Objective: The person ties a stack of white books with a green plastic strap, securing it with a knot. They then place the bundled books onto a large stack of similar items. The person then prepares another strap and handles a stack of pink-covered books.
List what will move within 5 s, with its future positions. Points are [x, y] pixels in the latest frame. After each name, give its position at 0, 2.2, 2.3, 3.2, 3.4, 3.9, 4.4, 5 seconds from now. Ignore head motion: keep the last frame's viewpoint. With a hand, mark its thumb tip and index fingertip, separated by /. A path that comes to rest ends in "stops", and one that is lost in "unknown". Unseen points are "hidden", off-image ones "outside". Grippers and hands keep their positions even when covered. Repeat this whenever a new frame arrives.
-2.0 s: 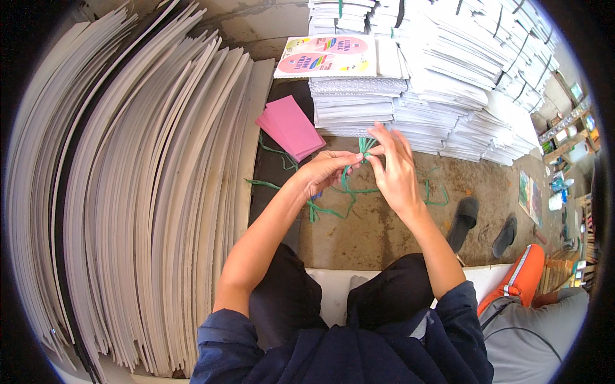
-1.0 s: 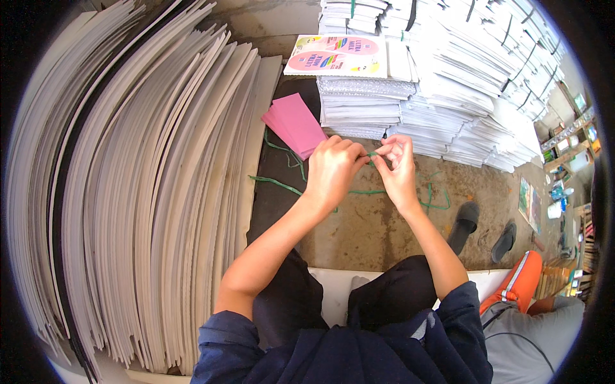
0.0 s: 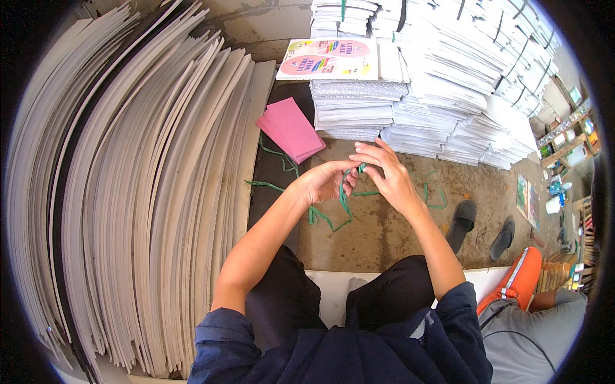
green plastic strap: [357, 170] [361, 149] [362, 148] [360, 157] [375, 152] [366, 151] [373, 161] [373, 163]
left hand: [356, 161]/[353, 170] [346, 137]/[339, 153] [346, 137]/[340, 153] [348, 143]/[339, 153] [354, 154]/[350, 161] [361, 154]/[362, 154] [356, 150]/[354, 148] [376, 175]/[369, 170]
right hand: [368, 166]/[363, 149] [378, 151]/[389, 149] [378, 151]/[391, 150] [375, 159]/[388, 157] [396, 149]/[407, 149] [374, 151]/[387, 136] [379, 151]/[393, 135] [392, 147]/[403, 134]

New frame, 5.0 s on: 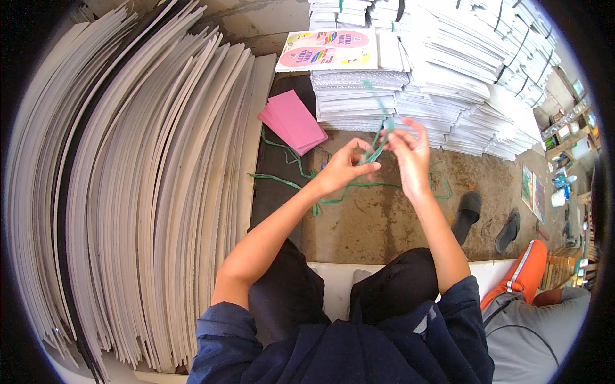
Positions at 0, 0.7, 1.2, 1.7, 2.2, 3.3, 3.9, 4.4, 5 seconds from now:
green plastic strap: [375, 152] [355, 146] [349, 160] [359, 158] [355, 153] [361, 154] [341, 140] [367, 166] [357, 156]
left hand: [378, 163]/[371, 159] [341, 128]/[353, 127] [353, 138]/[368, 141] [352, 148]/[357, 145] [353, 148]/[358, 144] [356, 161]/[363, 146] [344, 148]/[347, 154] [369, 191]/[365, 186] [358, 151]/[352, 153]
right hand: [394, 135]/[405, 121] [359, 163]/[355, 154] [388, 146]/[378, 148] [357, 167]/[354, 175] [361, 158]/[356, 163] [367, 154]/[367, 143] [370, 148]/[373, 138] [370, 156]/[376, 143] [363, 156]/[374, 136]

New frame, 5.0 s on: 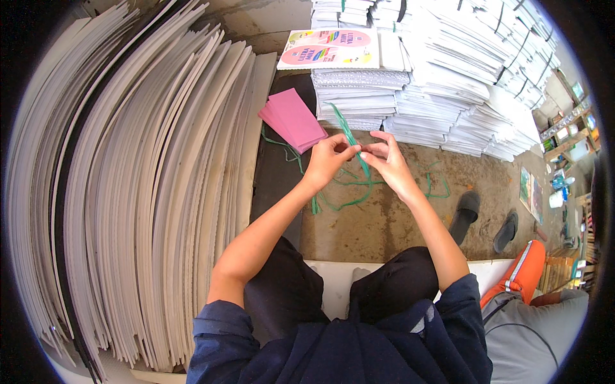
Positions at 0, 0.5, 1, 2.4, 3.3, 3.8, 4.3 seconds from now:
green plastic strap: [358, 154] [370, 157] [368, 155] [342, 220] [333, 214] [348, 202] [347, 217]
left hand: [360, 149]/[353, 151] [371, 162]/[361, 159] [368, 149]/[364, 149] [269, 201]/[269, 191] [329, 218]/[328, 200] [337, 206]/[334, 209] [268, 197]/[260, 194]
right hand: [364, 154]/[375, 134] [370, 148]/[382, 125] [372, 147]/[385, 122] [437, 228]/[448, 222] [337, 218]/[341, 204] [360, 206]/[365, 195] [424, 229]/[434, 224]

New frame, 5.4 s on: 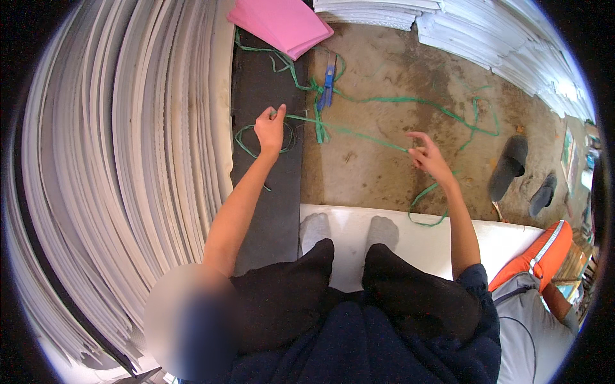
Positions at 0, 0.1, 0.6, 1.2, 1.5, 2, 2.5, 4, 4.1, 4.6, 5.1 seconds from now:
green plastic strap: [346, 132] [352, 130] [387, 137] [385, 139] [410, 137] [407, 137] stops
green plastic strap: [400, 100] [400, 100] [400, 100] [400, 100] [400, 100] [400, 100] [412, 101] [340, 73] [280, 57] [160, 105] [241, 95]
left hand: [283, 107]/[272, 123] [280, 107]/[269, 121] [342, 130]/[329, 100] [300, 115]/[290, 124] [302, 106]/[288, 114] [262, 105]/[252, 104] [363, 107]/[363, 94] [321, 80]/[330, 93] [253, 65]/[265, 65] [150, 62]/[118, 51] outside
right hand: [409, 151]/[409, 138] [423, 147]/[423, 133] [412, 144]/[414, 133] [464, 163]/[470, 155] [544, 190]/[552, 190] [500, 181]/[509, 175] [442, 125]/[449, 111] [372, 84]/[369, 46] [380, 87]/[388, 44] [441, 58]/[442, 39] [480, 21]/[477, 13]

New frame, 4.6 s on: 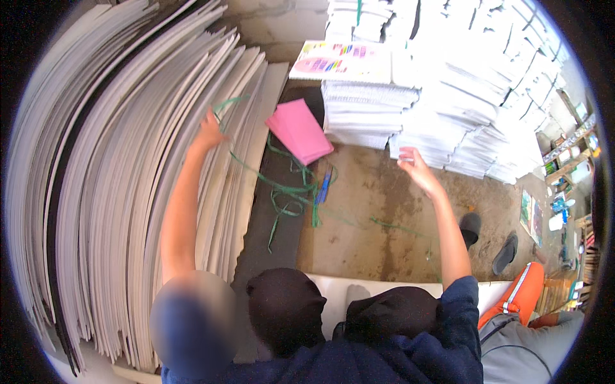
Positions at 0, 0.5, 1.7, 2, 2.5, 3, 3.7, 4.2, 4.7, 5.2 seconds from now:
green plastic strap: [235, 158] [315, 153] stops
Ultra Milk printed stack: [341, 61] [348, 60] [293, 155] [286, 127] stops
plain white sheet stack: hidden [364, 66] [364, 66] [364, 66] [373, 65] [363, 127] [350, 194] [376, 206] [380, 219] [380, 219]
left hand: [225, 129]/[210, 106] [345, 80]/[342, 87] [280, 176]/[274, 169] [267, 143]/[255, 140] [330, 70]/[331, 76] [302, 168]/[287, 153] [328, 195]/[318, 178] [343, 203]/[344, 190] [332, 164]/[329, 154] [346, 77]/[335, 85]
right hand: [399, 162]/[401, 151] [423, 134]/[424, 129] [332, 161]/[337, 151] [329, 140]/[332, 131] [414, 94]/[417, 97] [383, 133]/[396, 122] [370, 210]/[375, 200] [402, 207]/[411, 200] [410, 204]/[426, 193] [403, 152]/[408, 147]

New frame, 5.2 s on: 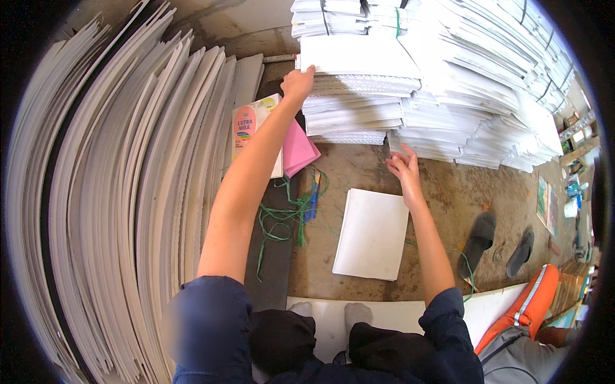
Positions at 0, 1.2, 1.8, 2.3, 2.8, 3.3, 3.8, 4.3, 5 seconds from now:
plain white sheet stack: [357, 56] [364, 239] [370, 231] [374, 241] [374, 241] [374, 241] [374, 241] hidden hidden
embossed white sheet stack: hidden [347, 78] [347, 78] [350, 72] [356, 125] [350, 182] [346, 188] [369, 234] [371, 230]
embossed white sheet stack: hidden hidden hidden hidden [360, 89] [360, 89] [360, 89] [356, 85] [351, 80]
left hand: [312, 67]/[301, 77] [353, 229]/[334, 198] [348, 212]/[329, 196] [302, 78]/[294, 82] [352, 158]/[327, 137] [317, 232]/[314, 227] [331, 198]/[323, 178] [353, 247]/[338, 221] [299, 88]/[283, 85]
right hand: [395, 155]/[401, 146] [387, 224]/[397, 214] [394, 227]/[414, 218] [410, 215]/[423, 211] [413, 197]/[405, 189] [378, 211]/[393, 202] [374, 203]/[389, 194] [389, 235]/[408, 218] [408, 223]/[424, 214]

